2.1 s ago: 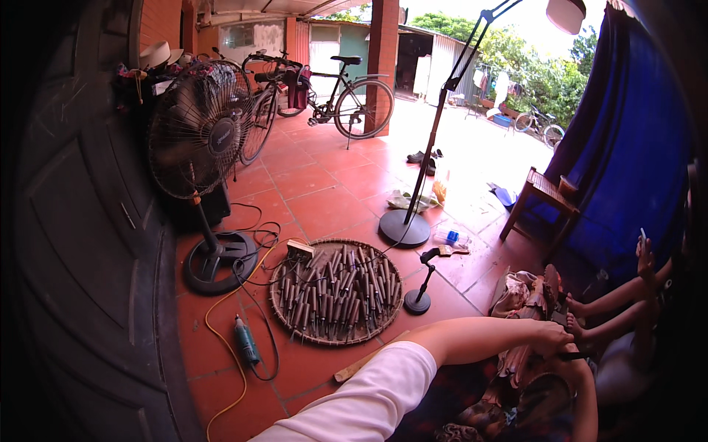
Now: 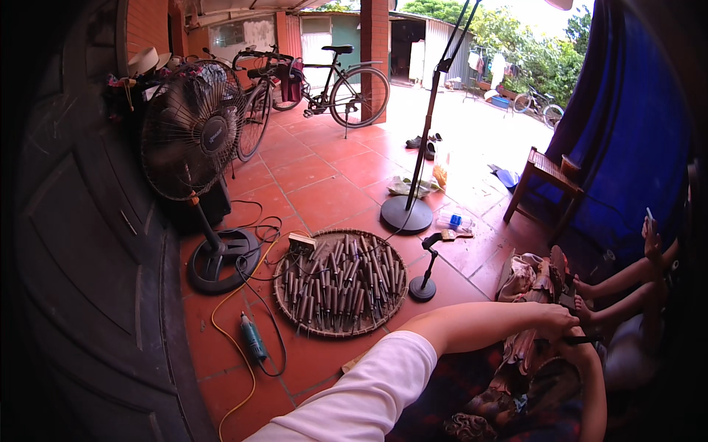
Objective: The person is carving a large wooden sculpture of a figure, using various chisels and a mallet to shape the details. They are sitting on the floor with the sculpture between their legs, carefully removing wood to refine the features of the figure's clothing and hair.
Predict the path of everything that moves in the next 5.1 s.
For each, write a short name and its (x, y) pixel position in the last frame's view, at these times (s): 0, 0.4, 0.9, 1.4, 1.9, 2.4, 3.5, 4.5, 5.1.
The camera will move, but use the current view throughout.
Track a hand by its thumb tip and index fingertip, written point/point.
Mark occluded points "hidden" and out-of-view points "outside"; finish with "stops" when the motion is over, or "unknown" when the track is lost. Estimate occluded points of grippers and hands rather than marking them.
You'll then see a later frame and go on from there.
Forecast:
flat steel scraper blade: (579, 339) (578, 340) (579, 340) (580, 340) (577, 342) (569, 341) (570, 326) (547, 345) (544, 347)
left hand: (555, 344)/(568, 327) (555, 344)/(567, 328) (554, 345)/(568, 327) (552, 350)/(569, 326) (550, 352)/(565, 329) (551, 340)/(561, 327) (521, 372)/(532, 365) (543, 335)/(546, 344) (540, 338)/(543, 348)
right hand: (555, 347)/(551, 335) (555, 345)/(552, 335) (555, 346)/(552, 335) (556, 346)/(553, 336) (553, 347)/(550, 338) (546, 344)/(543, 337) (561, 318)/(557, 314) (540, 337)/(539, 329) (538, 341)/(538, 333)

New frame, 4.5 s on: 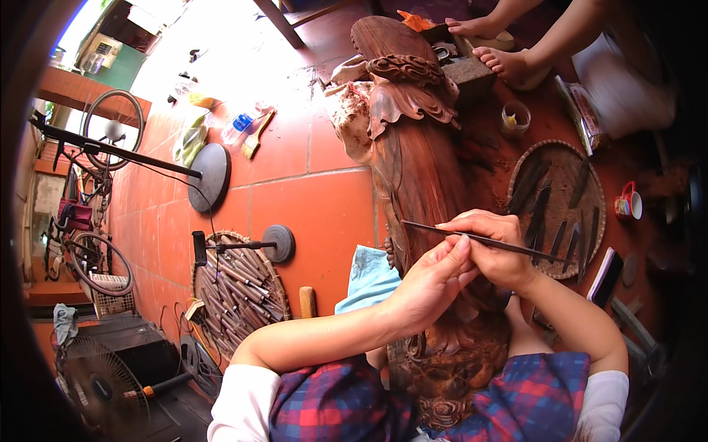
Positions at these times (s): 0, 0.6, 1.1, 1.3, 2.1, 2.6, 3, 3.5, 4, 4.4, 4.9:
flat steel scraper blade: (485, 241) (481, 246) (487, 217) (487, 241) (491, 277) (446, 259) (447, 257) (453, 252) (462, 262) (450, 251) (466, 261)
left hand: (459, 233)/(481, 232) (459, 238)/(481, 239) (462, 215)/(483, 215) (464, 233)/(485, 233) (457, 292)/(460, 282) (416, 256)/(416, 209) (413, 259)/(416, 210) (411, 253)/(411, 202) (415, 263)/(416, 213) (414, 259)/(414, 208) (420, 266)/(418, 213)
right hand: (457, 233)/(444, 220) (461, 237)/(447, 225) (461, 212)/(449, 202) (462, 233)/(451, 222) (462, 269)/(457, 248) (427, 239)/(437, 237) (425, 235)/(431, 232) (421, 225)/(428, 226) (424, 231)/(432, 234) (422, 228)/(432, 230) (427, 231)/(435, 231)

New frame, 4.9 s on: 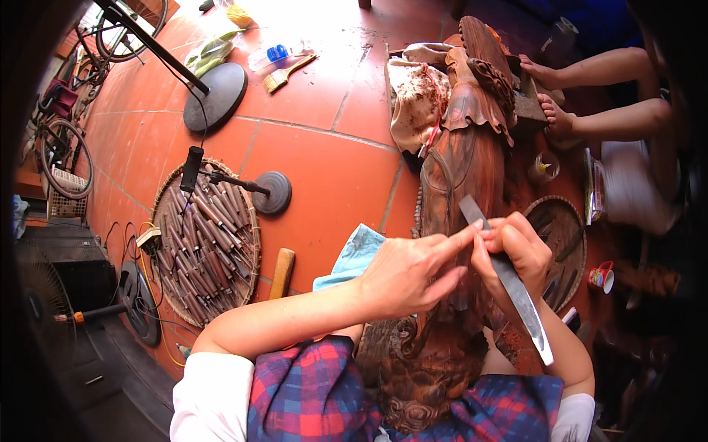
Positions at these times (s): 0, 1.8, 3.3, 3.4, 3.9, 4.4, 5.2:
flat steel scraper blade: (507, 277) (508, 295) (563, 278) (563, 269) (562, 274) (562, 267) (493, 297)
left hand: (455, 269)/(475, 218) (447, 287)/(476, 243) (430, 315)/(460, 297) (429, 318)/(456, 301) (430, 319)/(458, 304) (416, 321)/(445, 307) (443, 303)/(469, 251)
right hand: (480, 238)/(491, 242) (479, 257)/(491, 261) (559, 274)/(551, 235) (565, 265)/(546, 230) (557, 256)/(532, 243) (532, 270)/(526, 262) (476, 277)/(500, 275)

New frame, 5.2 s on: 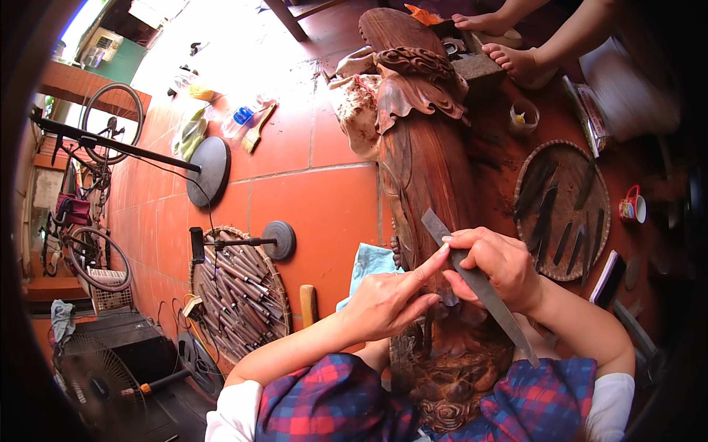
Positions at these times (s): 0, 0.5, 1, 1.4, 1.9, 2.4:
flat steel scraper blade: (479, 285) (482, 294) (497, 324) (547, 297) (521, 284) (615, 229)
left hand: (433, 302)/(440, 245) (430, 293)/(432, 242) (428, 328)/(447, 283) (395, 314)/(404, 306) (396, 322)/(386, 328) (353, 337)/(341, 336)
right hand: (452, 270)/(474, 262) (450, 273)/(463, 272) (465, 300)/(479, 301) (533, 285)/(516, 270) (516, 271)/(488, 266) (602, 214)/(600, 227)

